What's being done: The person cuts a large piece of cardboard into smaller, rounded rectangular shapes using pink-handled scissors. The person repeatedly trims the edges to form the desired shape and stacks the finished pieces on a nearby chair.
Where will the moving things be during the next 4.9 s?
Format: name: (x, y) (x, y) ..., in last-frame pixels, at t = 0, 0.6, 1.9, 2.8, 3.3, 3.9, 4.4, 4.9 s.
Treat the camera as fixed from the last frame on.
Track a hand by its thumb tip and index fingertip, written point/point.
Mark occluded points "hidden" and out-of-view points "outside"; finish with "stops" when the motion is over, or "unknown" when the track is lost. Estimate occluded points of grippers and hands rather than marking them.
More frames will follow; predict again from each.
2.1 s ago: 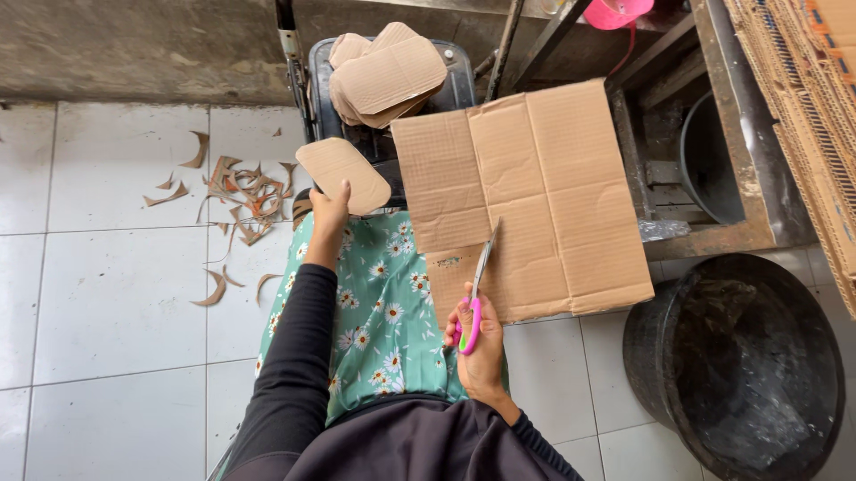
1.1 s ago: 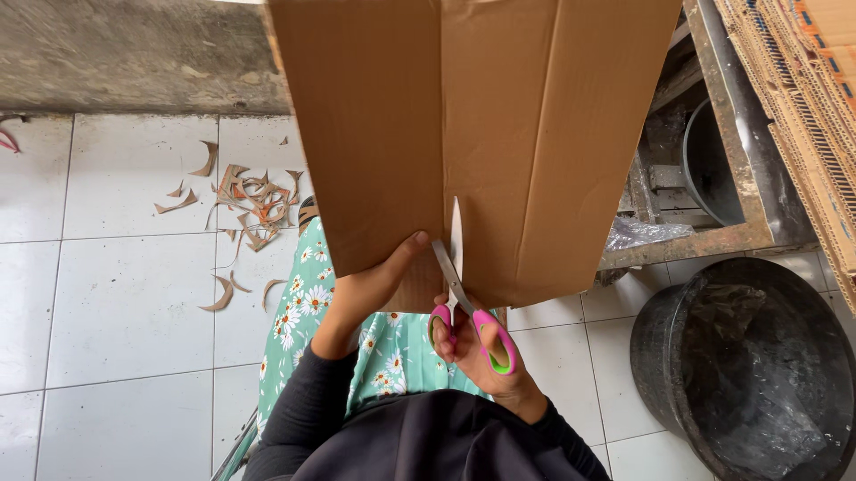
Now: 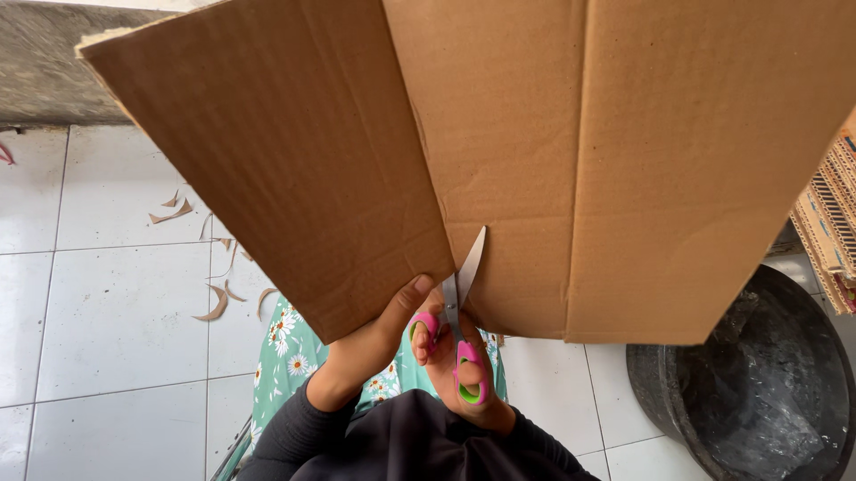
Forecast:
pink-handled scissors: (455, 310) (458, 305) (466, 311) (439, 278) (436, 282) (438, 280) (443, 263) (428, 245)
large cardboard sheet: (481, 160) (470, 172) (466, 143) (429, 193) (418, 188) (443, 200) (453, 215) (434, 220)
left hand: (419, 281)/(422, 274) (422, 276)/(425, 275) (426, 293)/(431, 280) (327, 196)/(306, 183) (314, 210)/(297, 201) (326, 218)/(308, 209) (344, 222)/(327, 213) (305, 179)/(303, 181)
right hand: (477, 373)/(434, 311) (457, 358)/(444, 300) (461, 365)/(452, 301) (456, 299)/(426, 277) (435, 312)/(426, 273) (431, 306)/(429, 263) (428, 282)/(432, 247) (425, 261)/(424, 241)

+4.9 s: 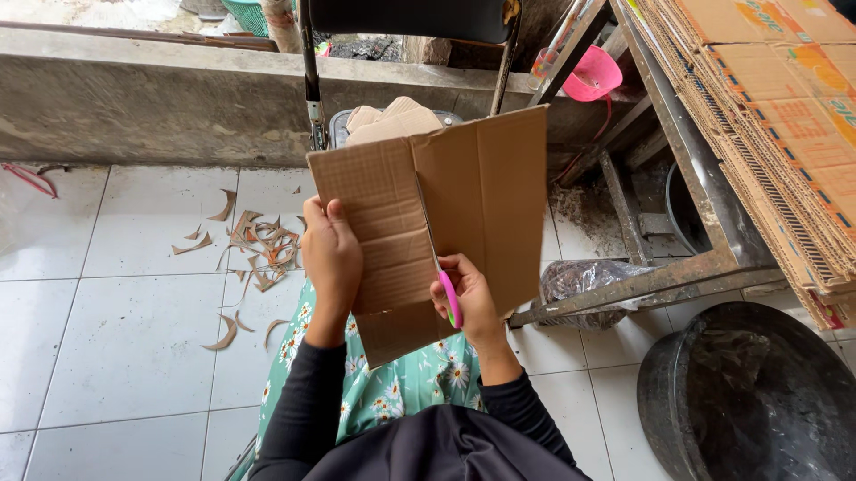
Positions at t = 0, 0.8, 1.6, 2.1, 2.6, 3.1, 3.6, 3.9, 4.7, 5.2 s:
pink-handled scissors: (440, 267) (440, 230) (434, 217) (431, 271) (442, 279) (437, 269) (489, 236) (455, 252) (436, 278) (440, 282)
large cardboard sheet: (441, 227) (488, 221) (475, 271) stops
rectangular cardboard panel: hidden (390, 237) (374, 242) (367, 258) (359, 258) (337, 247) (385, 226) (349, 241) (325, 229) (327, 232)
left hand: (337, 204)/(335, 206) (355, 206)/(347, 212) (336, 213)/(334, 222) (318, 224)/(325, 229) (318, 217)/(318, 221) (321, 204)/(317, 208) (364, 290)/(307, 287) (392, 280)/(390, 260) (364, 273)/(370, 258) (370, 277)/(372, 260)
right hand: (436, 281)/(437, 264) (433, 240)/(429, 228) (425, 232)/(427, 215) (409, 303)/(420, 256) (427, 303)/(425, 265) (427, 293)/(422, 264) (444, 249)/(465, 230) (416, 277)/(438, 247) (420, 315)/(421, 272) (421, 309)/(423, 275)

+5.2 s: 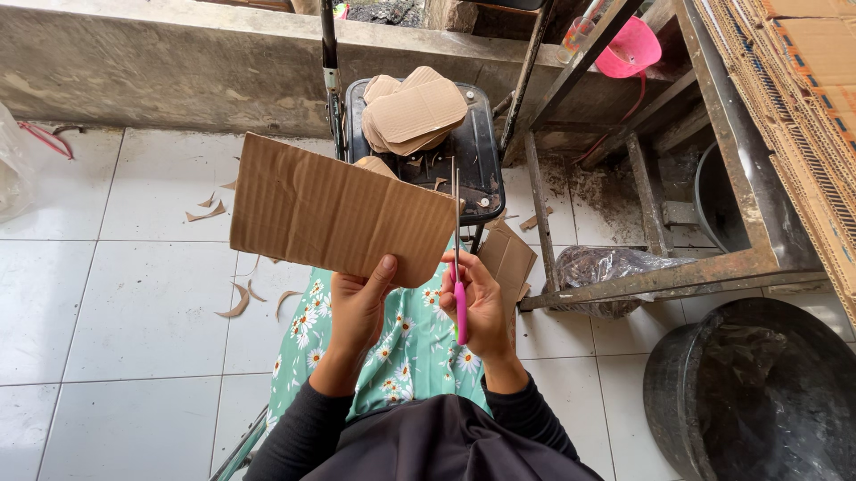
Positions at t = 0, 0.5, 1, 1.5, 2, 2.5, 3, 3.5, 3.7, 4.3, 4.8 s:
pink-handled scissors: (457, 267) (461, 275) (470, 258) (444, 267) (451, 265) (461, 267) (459, 262) (504, 233) (516, 242) (450, 274) (459, 275)
rectangular cardboard panel: (342, 210) (333, 177) (348, 165) (374, 232) (388, 246) (383, 245) (370, 240) (407, 219) (424, 203) (349, 217) (351, 215)
left hand: (385, 259)/(387, 240) (365, 250)/(358, 218) (353, 233)/(329, 196) (337, 218)/(346, 218) (344, 220)/(349, 223) (346, 213)/(346, 212) (345, 203)/(342, 200) (394, 266)/(383, 263) (436, 304)/(417, 311) (384, 258)/(385, 245) (385, 260)/(387, 245)
right hand: (437, 294)/(439, 259) (441, 303)/(441, 266) (453, 282)/(451, 251) (426, 297)/(435, 251) (432, 286)/(439, 250) (443, 288)/(442, 254) (444, 281)/(443, 257) (462, 245)/(483, 224) (475, 244)/(500, 226) (429, 299)/(437, 260) (436, 298)/(441, 263)

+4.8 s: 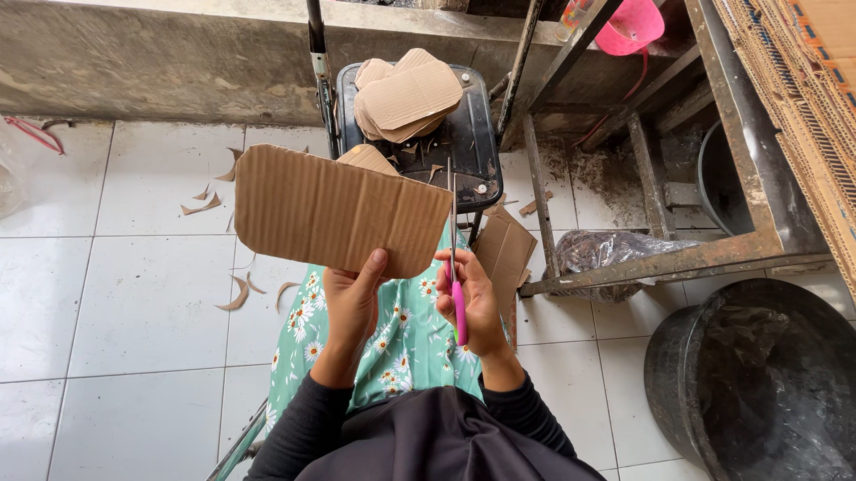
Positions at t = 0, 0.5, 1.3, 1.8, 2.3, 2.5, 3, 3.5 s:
pink-handled scissors: (455, 270) (456, 270) (456, 267) (456, 278) (444, 297) (443, 294) (444, 289) (449, 285)
rectangular cardboard panel: (342, 211) (345, 212) (340, 192) (345, 180) (339, 164) (339, 167) (347, 169) (363, 183)
left hand: (378, 256)/(381, 241) (380, 258)/(382, 242) (364, 255)/(366, 230) (354, 235)/(332, 198) (316, 216)/(302, 187) (316, 219)/(301, 189) (322, 221)/(299, 193) (334, 226)/(314, 195)
right hand: (432, 294)/(437, 257) (431, 295)/(439, 257) (441, 292)/(438, 265) (435, 304)/(440, 262) (424, 324)/(425, 283) (424, 321)/(427, 282) (421, 317)/(428, 281) (433, 296)/(435, 273)

